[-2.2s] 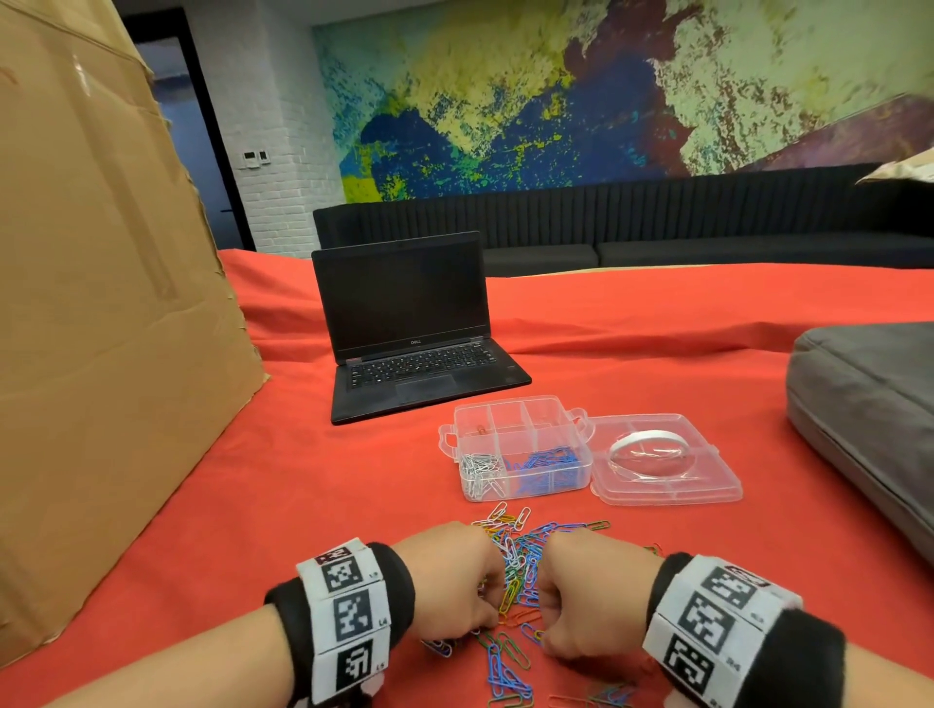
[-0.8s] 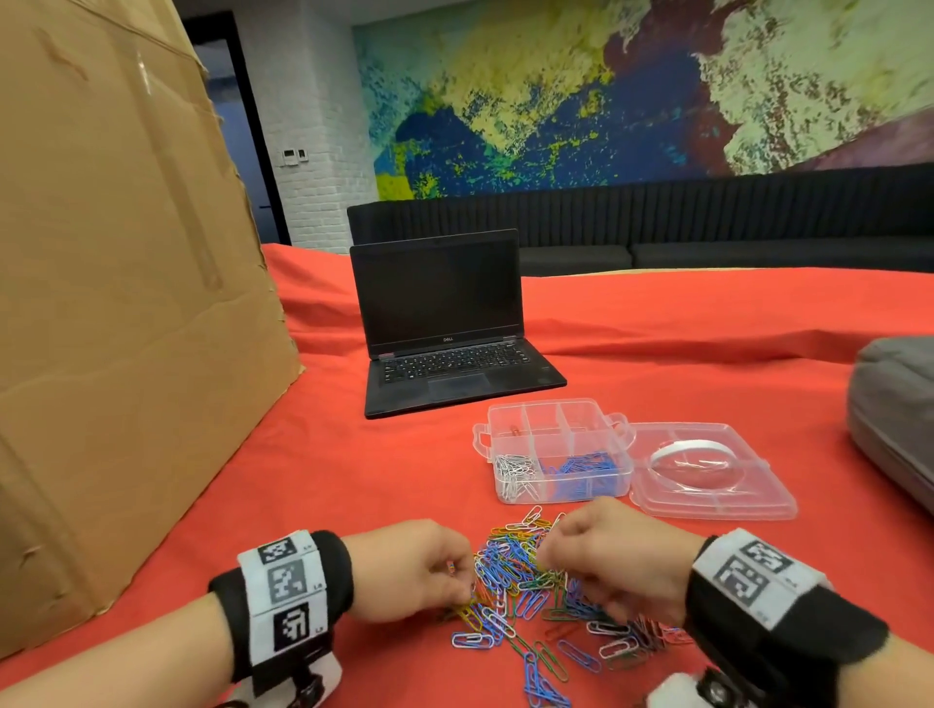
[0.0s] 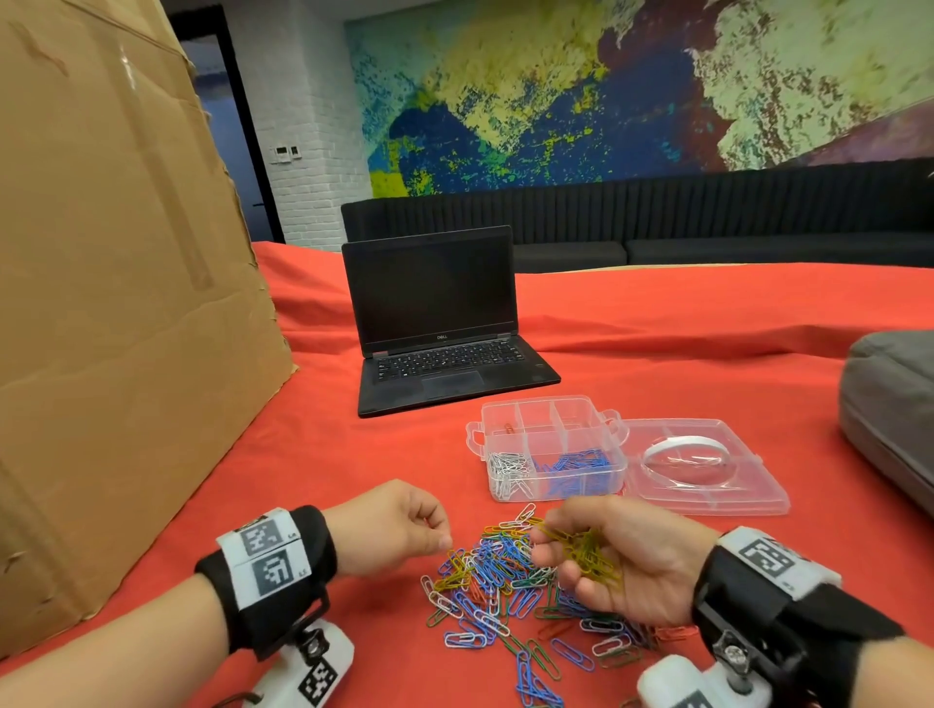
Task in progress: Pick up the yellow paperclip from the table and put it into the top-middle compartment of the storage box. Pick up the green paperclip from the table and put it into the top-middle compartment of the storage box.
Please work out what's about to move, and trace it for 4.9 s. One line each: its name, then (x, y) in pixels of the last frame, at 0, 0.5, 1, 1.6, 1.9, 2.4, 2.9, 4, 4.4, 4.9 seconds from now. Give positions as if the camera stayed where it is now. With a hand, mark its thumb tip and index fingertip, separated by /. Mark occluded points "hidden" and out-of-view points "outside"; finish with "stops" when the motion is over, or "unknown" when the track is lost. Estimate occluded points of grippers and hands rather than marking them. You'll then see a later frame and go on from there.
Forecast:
large bunch of yellow paperclips: (587, 555) (584, 556) (611, 462) (638, 405) (666, 403) (664, 407) (637, 392) (576, 431) stops
small bunch of yellow paperclips: hidden (462, 562) (464, 443) (563, 401) (565, 394) (569, 381) (578, 412) hidden hidden hidden
left hand: (449, 543)/(445, 546) (455, 565)/(452, 564) (460, 444)/(459, 451) (573, 401)/(559, 397) (570, 368)/(570, 372) (552, 334)/(587, 356) (553, 326)/(571, 344) (492, 404)/(502, 416) (556, 477)/(563, 486) (652, 560)/(657, 557)
right hand: (543, 525)/(532, 543) (537, 531)/(524, 543) (580, 439)/(579, 446) (624, 377)/(608, 370) (653, 372)/(645, 368) (657, 368)/(641, 369) (635, 347)/(622, 352) (578, 351)/(564, 353) (657, 450)/(666, 459) (797, 599)/(773, 591)

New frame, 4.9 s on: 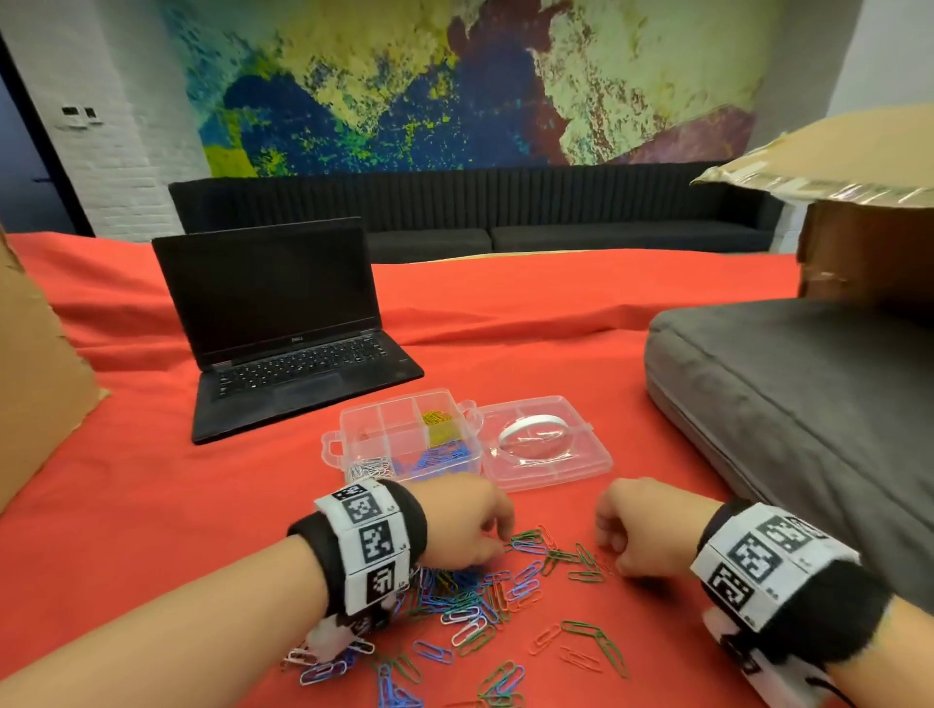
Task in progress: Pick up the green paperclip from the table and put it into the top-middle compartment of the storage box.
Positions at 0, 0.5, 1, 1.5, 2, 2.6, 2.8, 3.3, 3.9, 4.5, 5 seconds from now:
large bunch of green paperclips: hidden hidden (620, 543) hidden hidden (619, 522) (616, 523) (630, 546) (649, 579) (671, 599) (689, 616)
small bunch of green paperclips: hidden hidden hidden hidden hidden hidden hidden (500, 486) (503, 500) (506, 516) (469, 513)
left hand: (502, 544)/(508, 539) (524, 535)/(520, 531) (502, 544)/(516, 538) (516, 532)/(513, 532) (518, 538)/(518, 534) (522, 543)/(518, 534) (518, 543)/(512, 548) (496, 492)/(515, 489) (534, 562)/(520, 553) (515, 500)/(515, 514) (577, 615)/(562, 608)
right hand: (614, 550)/(598, 546) (649, 568)/(634, 562) (627, 549)/(606, 545) (573, 564)/(586, 552) (572, 555)/(573, 563) (605, 505)/(604, 512) (604, 488)/(621, 503) (557, 585)/(560, 574) (637, 546)/(625, 556) (629, 642)/(647, 644) (660, 600)/(634, 607)

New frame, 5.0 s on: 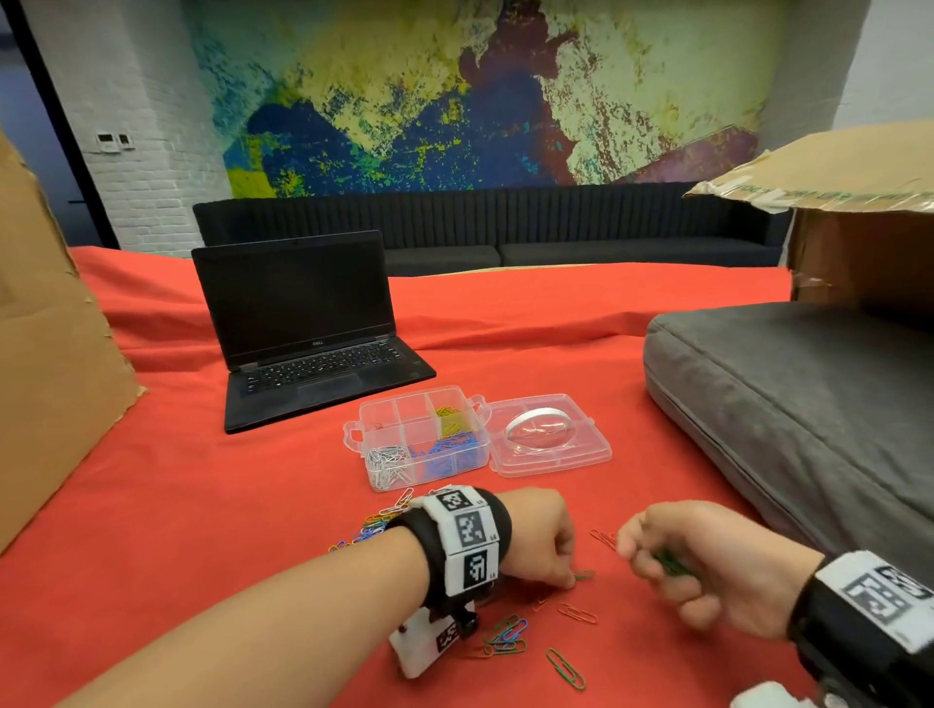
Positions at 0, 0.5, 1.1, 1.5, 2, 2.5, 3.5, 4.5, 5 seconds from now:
large bunch of green paperclips: (670, 562) (641, 574) (606, 587) (594, 585) hidden hidden (544, 580) (521, 566) (508, 558)
small bunch of green paperclips: (475, 472) (437, 464) (413, 515) (397, 550) (375, 596) hidden hidden hidden hidden
left hand: (573, 574)/(560, 569) (450, 453)/(446, 471) (499, 615)/(489, 608) (463, 584)/(461, 581) (425, 573)/(402, 589) (417, 662)/(408, 646) (431, 576)/(411, 580) (410, 628)/(400, 630) (386, 525)/(354, 538)
right hand: (645, 550)/(621, 556) (566, 648)/(582, 657) (576, 572)/(572, 570) (545, 569)/(559, 585) (553, 597)/(494, 619) (515, 600)/(495, 622) (514, 571)/(494, 575) (498, 598)/(514, 610) (490, 524)/(469, 546)

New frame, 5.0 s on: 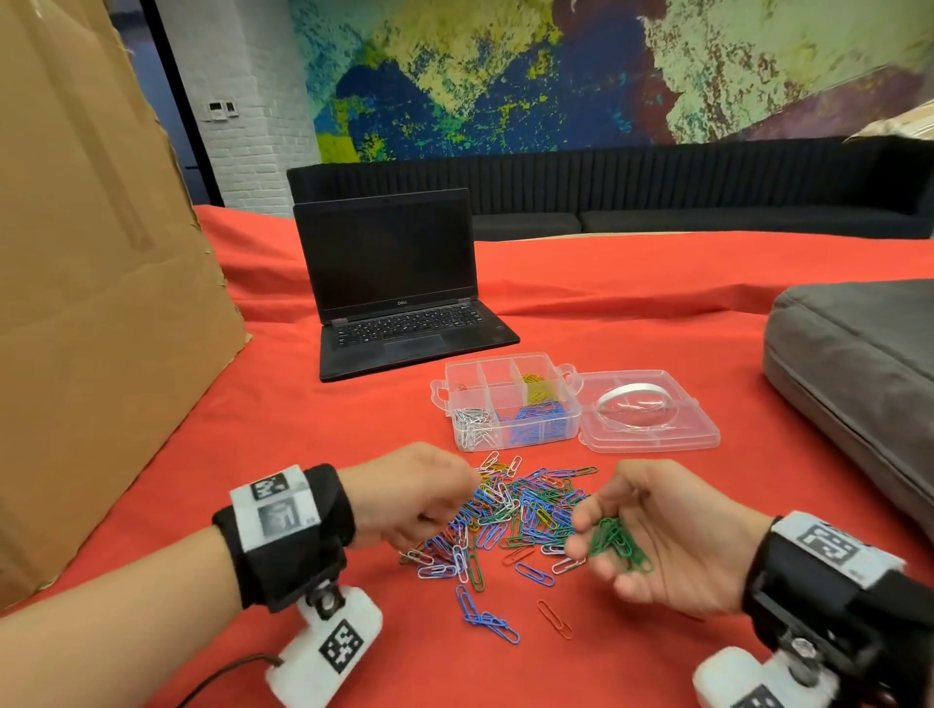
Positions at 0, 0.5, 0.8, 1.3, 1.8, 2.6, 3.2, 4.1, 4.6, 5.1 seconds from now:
large bunch of green paperclips: (616, 540) (614, 531) (613, 527) (622, 500) (633, 469) hidden hidden hidden hidden (671, 463)
small bunch of green paperclips: hidden hidden (466, 466) hidden hidden (498, 505) hidden hidden hidden hidden
left hand: (483, 488)/(453, 497) (497, 535)/(490, 540) (489, 449)/(488, 453) (521, 528)/(511, 523) (514, 495)/(509, 497) (516, 525)/(511, 514) (536, 526)/(529, 516) (573, 521)/(558, 518) (568, 522)/(555, 515) (562, 515)/(550, 513)
right hand: (595, 502)/(573, 522) (579, 518)/(577, 527) (581, 546)/(558, 545) (579, 523)/(581, 533) (601, 456)/(626, 470) (590, 516)/(602, 535) (595, 501)/(591, 520) (628, 506)/(643, 517) (614, 507)/(630, 516) (646, 450)/(659, 454)

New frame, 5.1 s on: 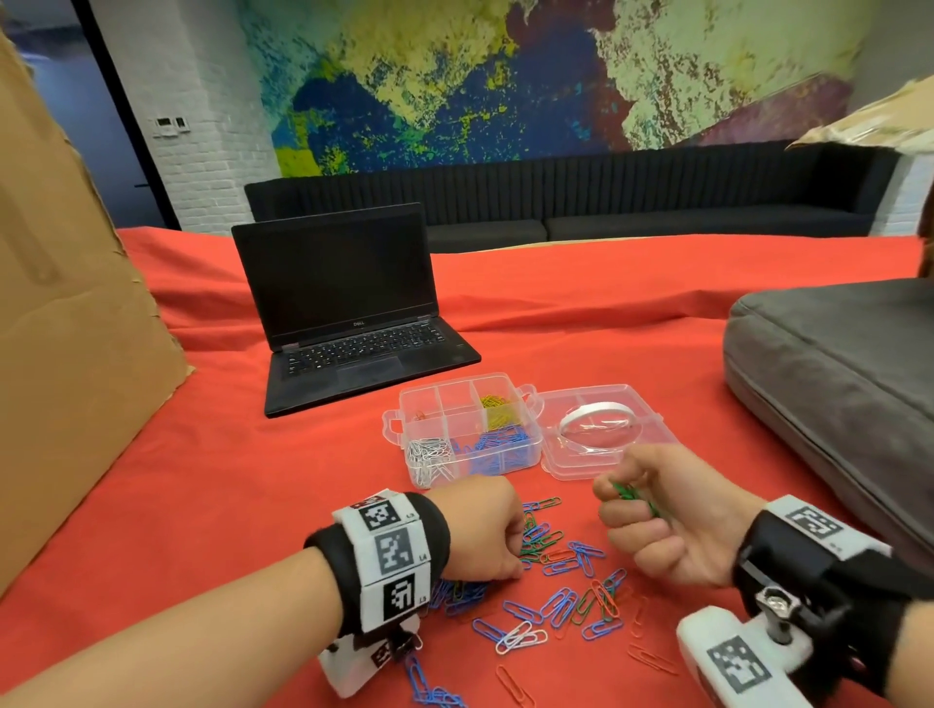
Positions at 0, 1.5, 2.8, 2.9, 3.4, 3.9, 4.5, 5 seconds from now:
large bunch of green paperclips: (633, 496) (637, 551) hidden hidden (615, 466) hidden hidden hidden
left hand: (524, 557)/(511, 555) (525, 527)/(519, 530) (513, 485)/(517, 504) (528, 508)/(516, 508) (526, 524)/(519, 511) (496, 441)/(482, 453) (541, 505)/(544, 505) (531, 521)/(511, 519)
right hand: (606, 483)/(620, 488) (615, 599)/(613, 595) (575, 529)/(586, 537) (571, 514)/(590, 523) (578, 442)/(595, 445) (552, 496)/(546, 494) (578, 504)/(573, 498) (609, 504)/(621, 513)

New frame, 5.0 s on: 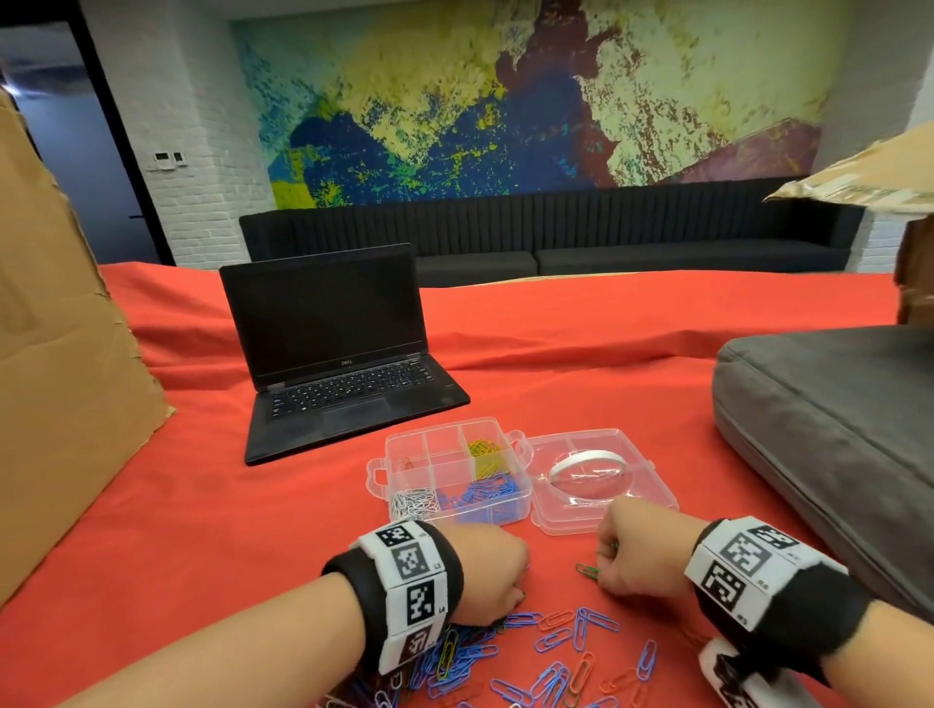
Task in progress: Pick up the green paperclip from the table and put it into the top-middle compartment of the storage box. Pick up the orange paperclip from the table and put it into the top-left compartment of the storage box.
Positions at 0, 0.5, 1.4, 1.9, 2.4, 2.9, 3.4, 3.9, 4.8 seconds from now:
large bunch of green paperclips: hidden (569, 494) (514, 433) (483, 425) (466, 417) (447, 460) stops
left hand: (520, 584)/(499, 580) (489, 483)/(485, 499) (455, 410)/(449, 431) (422, 398)/(436, 399) (390, 447)/(409, 463) (379, 436)/(394, 445) (427, 512)/(434, 512) (601, 659)/(574, 640) (611, 660)/(603, 652)
right hand: (601, 563)/(613, 574) (568, 512)/(582, 507) (511, 438)/(518, 436) (475, 429)/(487, 423) (444, 389)/(438, 391) (441, 378)/(417, 392) (573, 532)/(565, 538) (686, 652)/(679, 632) (661, 677)/(650, 631)

